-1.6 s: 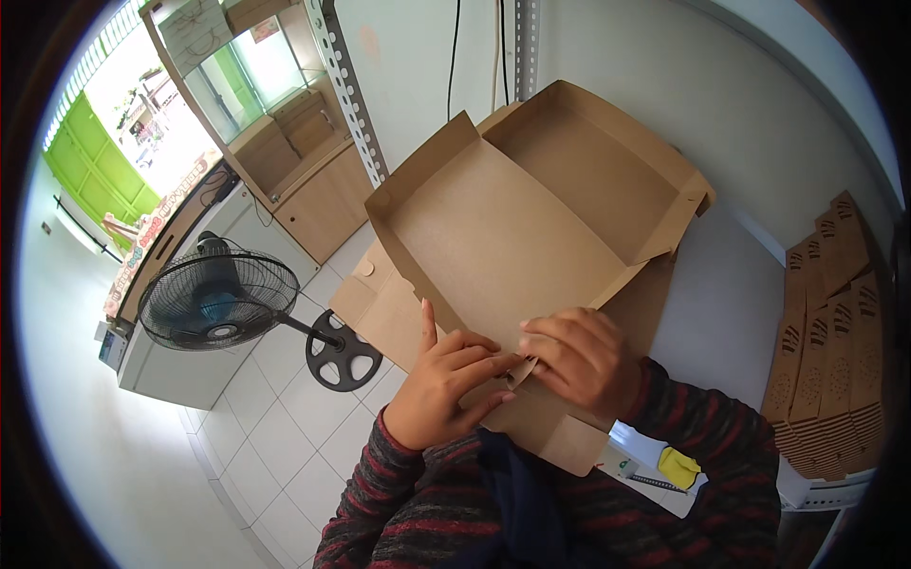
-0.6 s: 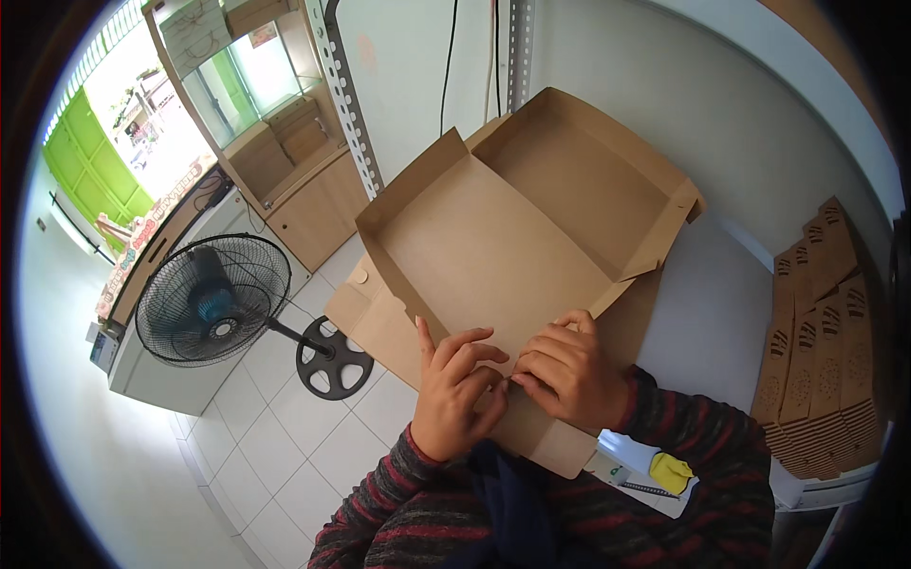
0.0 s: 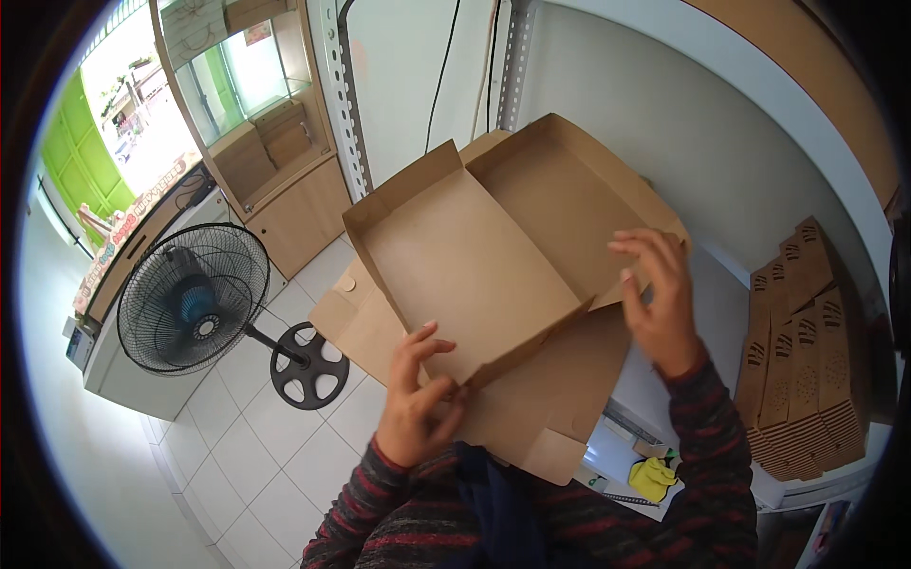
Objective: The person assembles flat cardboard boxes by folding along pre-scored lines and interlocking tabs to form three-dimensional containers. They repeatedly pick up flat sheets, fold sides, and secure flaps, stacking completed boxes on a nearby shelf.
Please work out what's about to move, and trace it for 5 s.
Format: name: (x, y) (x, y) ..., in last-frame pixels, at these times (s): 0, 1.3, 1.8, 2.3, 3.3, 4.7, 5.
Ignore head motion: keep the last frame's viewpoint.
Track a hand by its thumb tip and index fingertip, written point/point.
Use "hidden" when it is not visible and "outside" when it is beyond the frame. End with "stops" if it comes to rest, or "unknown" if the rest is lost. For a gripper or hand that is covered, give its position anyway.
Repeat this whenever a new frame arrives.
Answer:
donut-print cardboard box: (515, 249) (529, 253) (502, 216) (494, 220) (503, 223) (515, 234) (518, 233)
left hand: (455, 394)/(444, 398) (476, 409)/(474, 398) (312, 252)/(314, 231) (499, 330)/(513, 312) (499, 307)/(513, 290) (517, 318)/(526, 319) (516, 322)/(531, 318)
right hand: (628, 277)/(620, 249) (631, 302)/(634, 296) (549, 327)/(551, 317) (545, 333)/(546, 323) (561, 340)/(558, 333) (560, 349)/(565, 351) (560, 345)/(562, 343)

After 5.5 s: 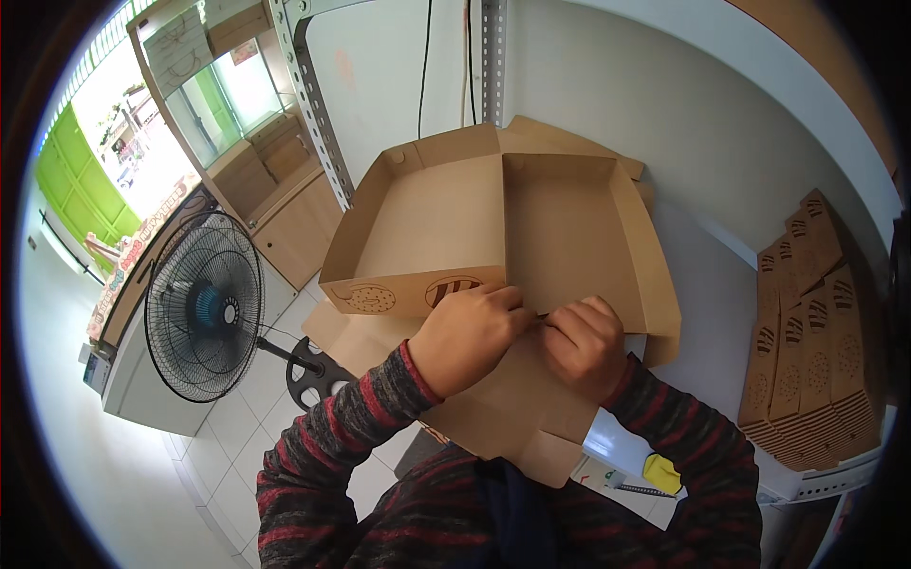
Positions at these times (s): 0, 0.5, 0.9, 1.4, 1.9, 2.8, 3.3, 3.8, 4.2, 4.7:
left hand: (512, 331)/(522, 318) (515, 330)/(521, 320) (487, 316)/(497, 303) (479, 316)/(477, 302) (565, 334)/(572, 322) (559, 333)/(579, 320) (578, 348)/(580, 333) (600, 325)/(605, 319) (591, 316)/(601, 312) (594, 321)/(605, 317)
right hand: (549, 339)/(550, 331) (549, 325)/(555, 320) (590, 359)/(598, 305) (670, 356)/(667, 329) (646, 354)/(648, 342) (667, 318)/(682, 308) (619, 357)/(625, 346) (624, 340)/(625, 335) (618, 341)/(623, 343) (615, 357)/(618, 358)

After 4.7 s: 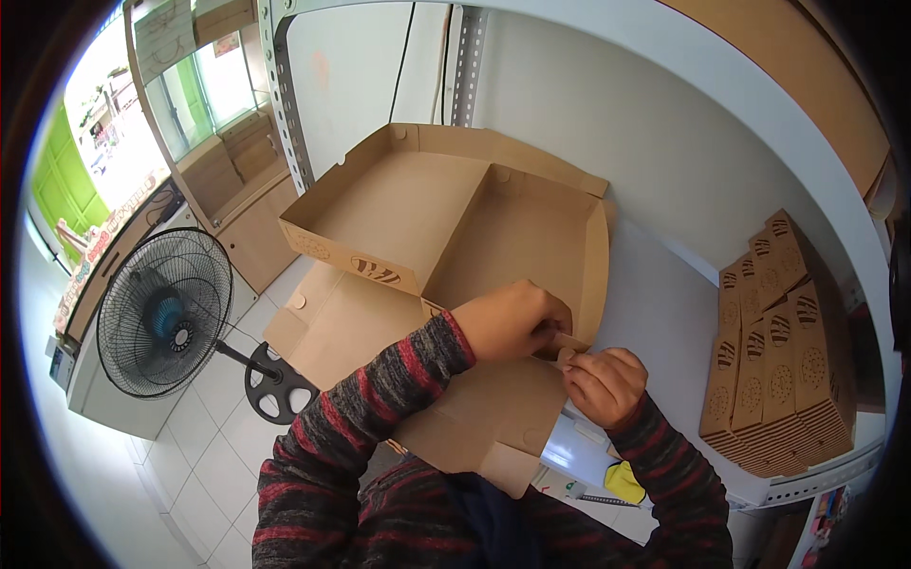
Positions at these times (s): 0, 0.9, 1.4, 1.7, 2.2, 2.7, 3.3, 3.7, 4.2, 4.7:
donut-print cardboard box: (461, 235) (461, 234) (458, 234) (461, 239) (486, 283) (520, 273) (505, 268) (503, 279) (512, 271) (518, 266)
left hand: (550, 334)/(562, 331) (551, 347)/(563, 344) (552, 349)/(554, 340) (544, 358)/(546, 351) (481, 439)/(494, 437) (459, 329)/(461, 301) (401, 269)/(413, 225) (416, 198)/(414, 203) (411, 207)/(417, 207) (396, 223)/(409, 184)
right hand: (571, 370)/(574, 371) (575, 365)/(581, 371) (571, 353)/(589, 354) (565, 364)/(578, 369) (659, 292)/(658, 280) (692, 277)/(690, 280) (643, 312)/(641, 322) (651, 256)/(630, 247) (643, 264)/(640, 244) (633, 285)/(642, 283)

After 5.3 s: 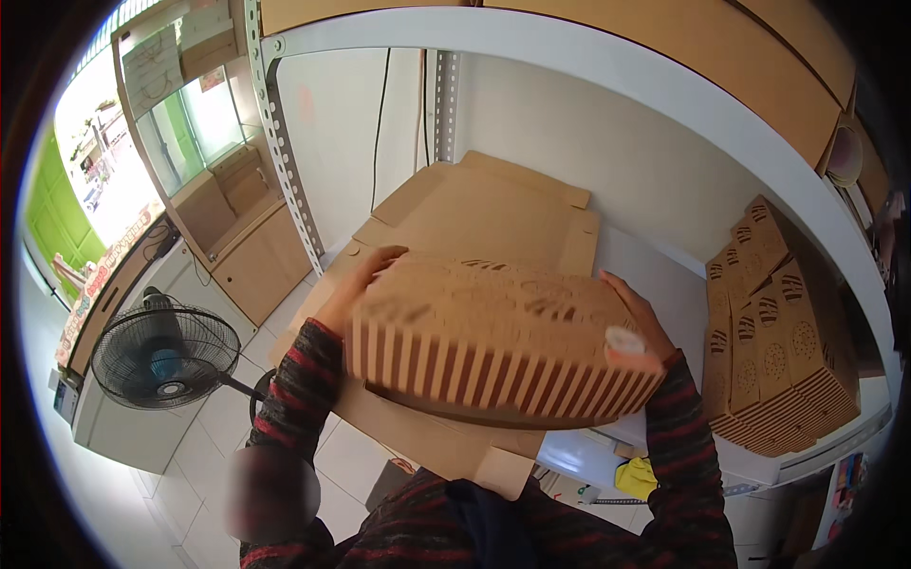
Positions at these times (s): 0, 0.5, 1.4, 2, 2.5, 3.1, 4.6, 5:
donut-print cardboard box: (501, 334) (493, 336) (497, 324) (507, 308) (509, 306) (512, 305) (517, 309) (513, 293)
left hand: (397, 298)/(403, 254) (364, 422)/(342, 329) (388, 373)/(379, 339) (411, 369)/(405, 348) (413, 367)/(410, 356) (413, 371)/(408, 359) (423, 355)/(407, 344) (384, 341)/(389, 314)
right hand: (603, 312)/(603, 271) (648, 419)/(662, 310) (584, 422)/(603, 385) (548, 402)/(587, 329) (472, 379)/(483, 316) (470, 382)/(485, 318) (618, 325)/(652, 293) (632, 351)/(629, 319)

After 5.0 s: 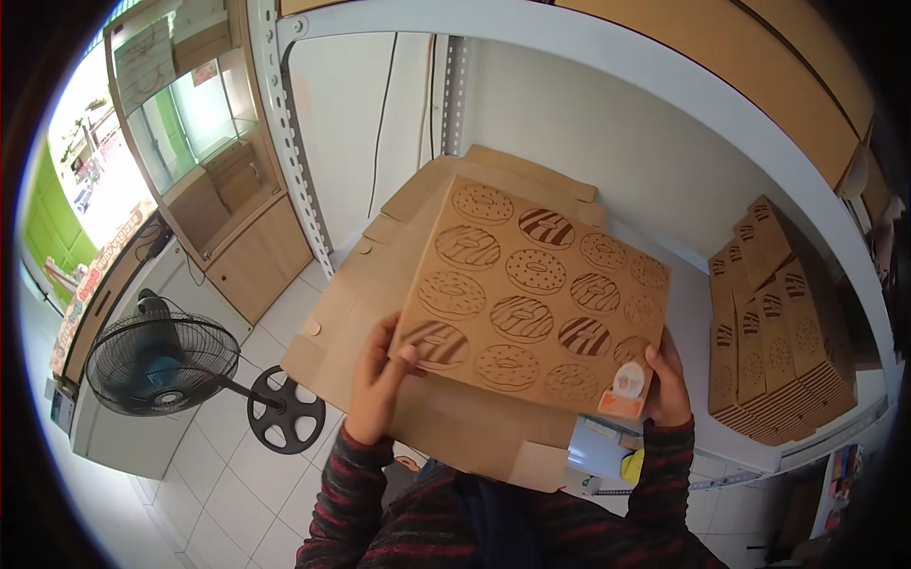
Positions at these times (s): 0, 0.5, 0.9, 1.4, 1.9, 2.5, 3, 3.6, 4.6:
donut-print cardboard box: (534, 292) (686, 290) (643, 260) (585, 258) (731, 249) (798, 229) (794, 235) (810, 240) (785, 213)
left hand: (409, 344)/(409, 315) (436, 377)/(428, 324) (429, 345)/(438, 298) (489, 344)/(486, 312) (507, 358)/(512, 316) (482, 378)/(500, 348) (467, 378)/(487, 360) (455, 380)/(474, 365) (438, 454)/(450, 416)
right hand: (648, 347)/(642, 315) (700, 336)/(691, 331) (727, 327)/(710, 308) (643, 379)/(674, 340) (785, 315)/(792, 266) (811, 253)/(836, 225) (751, 223)/(763, 186) (797, 244)/(804, 222) (537, 402)/(541, 364)

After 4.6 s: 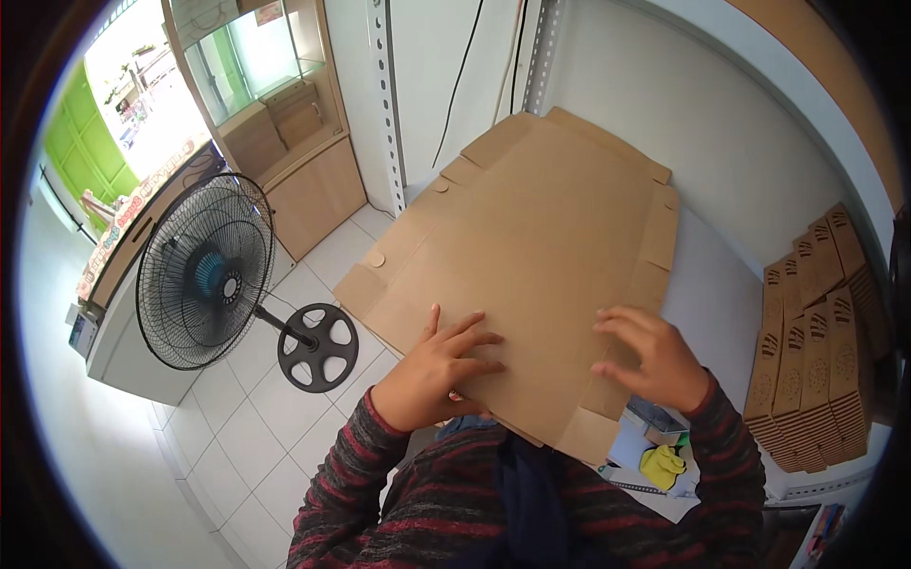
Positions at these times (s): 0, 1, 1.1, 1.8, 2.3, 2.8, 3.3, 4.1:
flat cardboard box blank: (530, 263) (566, 241) (546, 245) (527, 274) (588, 247) (606, 275) (589, 257) (583, 253)
left hand: (484, 410)/(506, 371) (462, 355)/(454, 253) (475, 363)/(488, 289) (415, 344)/(438, 292) (489, 343)/(498, 310) (511, 365)/(479, 296) (472, 377)/(483, 341) (448, 316)/(424, 289)
right hand: (596, 370)/(605, 332) (654, 395)/(661, 382) (599, 417)/(606, 396) (703, 196)/(667, 205) (750, 225)/(742, 216) (751, 306)/(740, 297) (731, 284)/(732, 277) (586, 363)/(581, 355)

